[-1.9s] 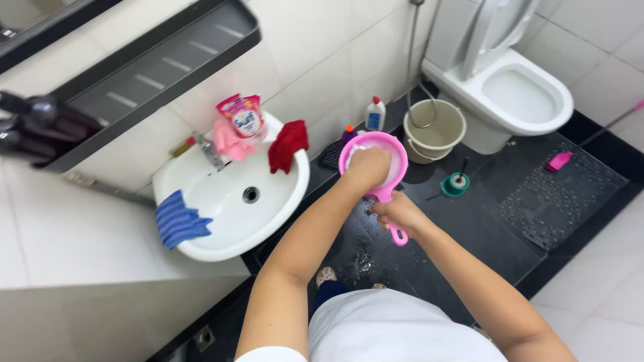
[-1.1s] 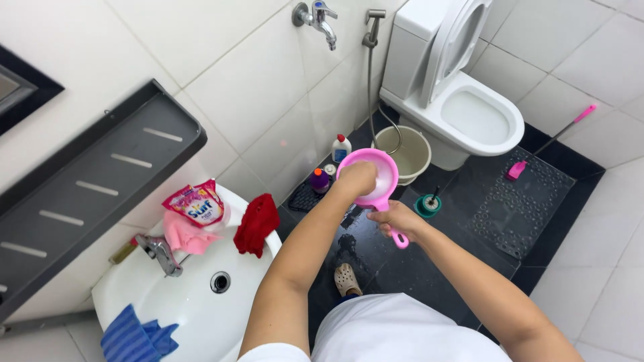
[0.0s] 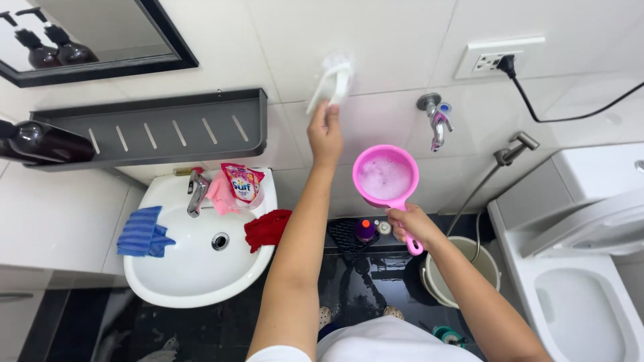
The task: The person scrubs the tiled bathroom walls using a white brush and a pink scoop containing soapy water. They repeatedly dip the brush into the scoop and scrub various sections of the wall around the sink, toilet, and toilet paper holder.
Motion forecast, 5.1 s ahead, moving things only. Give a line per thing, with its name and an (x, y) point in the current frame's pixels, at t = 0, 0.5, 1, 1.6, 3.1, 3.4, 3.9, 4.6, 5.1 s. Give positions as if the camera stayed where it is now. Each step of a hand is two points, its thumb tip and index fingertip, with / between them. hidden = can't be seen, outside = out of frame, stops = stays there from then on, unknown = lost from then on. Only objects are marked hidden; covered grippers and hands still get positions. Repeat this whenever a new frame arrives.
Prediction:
pink plastic scoop: (387, 184) (402, 182) (387, 179) (374, 182) (393, 179) (402, 190) (408, 196) (410, 208) (389, 210)
white scrub brush: (333, 85) (340, 93) (313, 76) (323, 32) (374, 72) (377, 74) (382, 79) (381, 132) (347, 144)
left hand: (335, 106)/(336, 105) (342, 111)/(345, 112) (316, 100)/(326, 99) (329, 62)/(340, 65) (383, 88)/(374, 96) outside (387, 86)/(385, 87) (384, 145)/(386, 142) (346, 162)/(351, 154)
right hand: (387, 212)/(393, 215) (403, 211)/(408, 213) (385, 207)/(390, 209) (384, 193)/(372, 211) (392, 207)/(402, 209) (404, 222)/(410, 221) (413, 231)/(416, 230) (410, 241)/(416, 240) (383, 242)/(388, 242)

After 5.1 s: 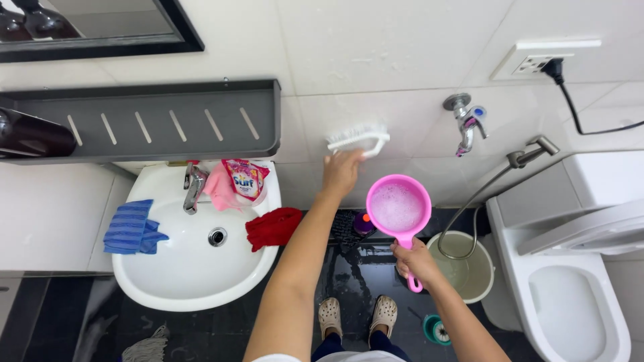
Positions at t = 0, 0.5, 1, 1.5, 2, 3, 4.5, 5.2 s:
pink plastic scoop: (399, 213) (382, 223) (379, 220) (384, 217) (402, 226) (413, 202) (475, 213) (487, 214)
white scrub brush: (359, 141) (329, 141) (344, 138) (367, 166) (389, 181) (390, 148) (481, 131) (446, 123)
left hand: (356, 160)/(363, 152) (332, 158)/(336, 159) (346, 156)/(348, 155) (362, 194)/(356, 177) (392, 197)/(394, 187) (389, 165)/(390, 164) (478, 148)/(480, 142) (450, 142)/(447, 137)
right hand: (392, 247)/(397, 247) (374, 257)/(380, 258) (369, 253)/(374, 256) (384, 254)/(387, 257) (405, 262)/(410, 255) (419, 238)/(419, 232) (467, 247)/(469, 245) (491, 251)/(489, 247)

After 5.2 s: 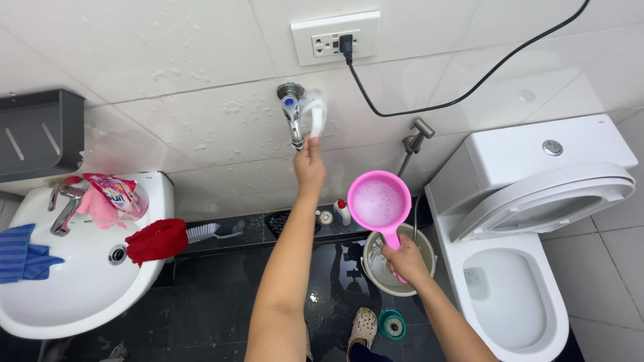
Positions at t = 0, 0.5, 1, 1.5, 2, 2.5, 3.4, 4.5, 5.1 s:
pink plastic scoop: (380, 208) (399, 207) (411, 212) (395, 216) (354, 222) (315, 225) (282, 234) (295, 231) (286, 247)
white scrub brush: (314, 118) (356, 143) (399, 106) (351, 148) (310, 159) (275, 171) (228, 181) (247, 162) (241, 168)
left hand: (319, 137)/(321, 132) (359, 159)/(360, 153) (400, 127)/(403, 119) (354, 162)/(353, 163) (309, 176)/(315, 168) (275, 184)/(280, 181) (223, 193)/(228, 190) (247, 178)/(250, 171) (245, 184)/(246, 178)
right hand: (382, 247)/(385, 242) (399, 245)/(402, 240) (411, 253)/(416, 242) (393, 256)/(397, 252) (347, 258)/(351, 255) (307, 262)/(313, 259) (283, 274)/(290, 269) (293, 265)/(299, 261) (280, 279)/(285, 277)

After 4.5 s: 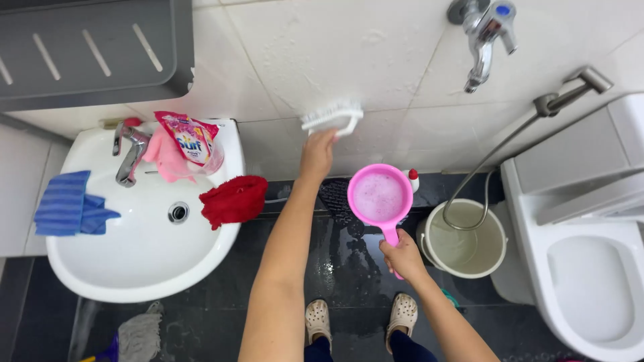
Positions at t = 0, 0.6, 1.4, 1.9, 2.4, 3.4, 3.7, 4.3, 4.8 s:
pink plastic scoop: (381, 203) (360, 221) (388, 215) (416, 215) (455, 211) (484, 214) (449, 210) (366, 205) (400, 212)
white scrub brush: (333, 119) (319, 126) (372, 152) (424, 132) (447, 108) (460, 140) (418, 115) (284, 143) (378, 138)
left hand: (331, 138)/(335, 130) (321, 146)/(324, 139) (373, 166)/(377, 161) (423, 150)/(427, 144) (450, 131)/(453, 122) (462, 154)/(463, 154) (421, 137)/(424, 130) (286, 157)/(292, 156) (375, 157)/(378, 156)
right hand: (380, 242)/(383, 238) (354, 256)/(358, 254) (381, 245)/(385, 244) (405, 244)/(408, 242) (443, 242)/(444, 242) (474, 248)/(475, 246) (442, 243)/(443, 241) (362, 239)/(365, 236) (390, 250)/(394, 248)

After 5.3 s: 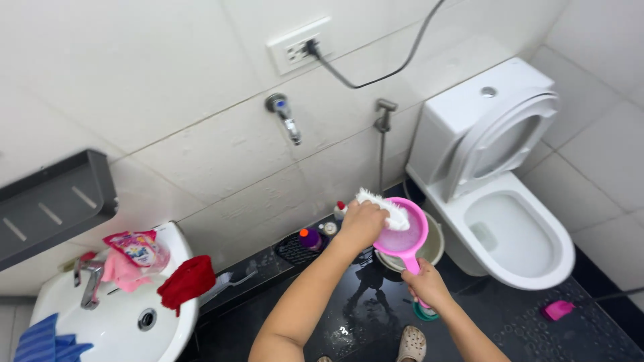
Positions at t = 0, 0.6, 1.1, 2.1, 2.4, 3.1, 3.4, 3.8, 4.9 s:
pink plastic scoop: (402, 233) (457, 226) (459, 191) (487, 83) (485, 86) (482, 83) stops
white scrub brush: (384, 209) (442, 207) (462, 176) (468, 1) outside outside (437, 15) outside (397, 62)
left hand: (387, 220)/(387, 215) (455, 224)/(454, 224) (467, 176)/(454, 171) (471, 21)/(473, 10) outside outside (446, 31)/(439, 33) outside (407, 80)/(401, 76)
right hand: (403, 272)/(405, 266) (465, 269)/(474, 253) (465, 224)/(474, 214) (487, 111)/(491, 112) (481, 115)/(486, 116) (479, 109)/(477, 114) (481, 108)/(480, 113) (478, 107)/(479, 113) (491, 96)/(488, 107)

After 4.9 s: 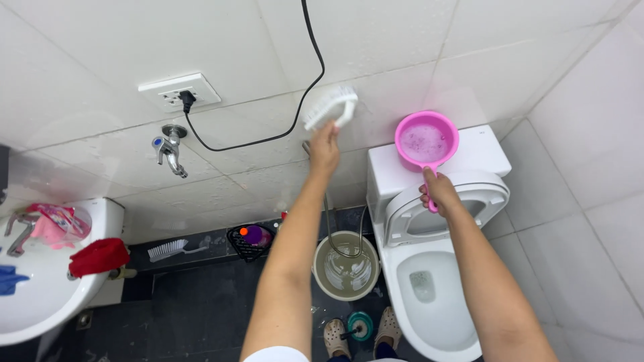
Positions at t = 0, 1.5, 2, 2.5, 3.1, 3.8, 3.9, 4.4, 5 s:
pink plastic scoop: (427, 147) (526, 139) (496, 145) (483, 148) (479, 141) (493, 142) (498, 139) (498, 139) (557, 157)
white scrub brush: (331, 108) (426, 133) (487, 115) (485, 108) (460, 16) outside outside (485, 39) (441, 121)
left hand: (336, 129)/(335, 122) (431, 143)/(432, 144) (500, 120)/(485, 119) (484, 114)/(486, 110) (462, 39)/(456, 40) outside outside outside (444, 135)/(441, 135)
right hand: (425, 167)/(423, 176) (524, 165)/(522, 173) (492, 165)/(488, 173) (484, 160)/(478, 173) (484, 157)/(477, 168) (502, 158)/(494, 171) (505, 157)/(499, 170) (506, 157)/(499, 170) (565, 184)/(555, 193)

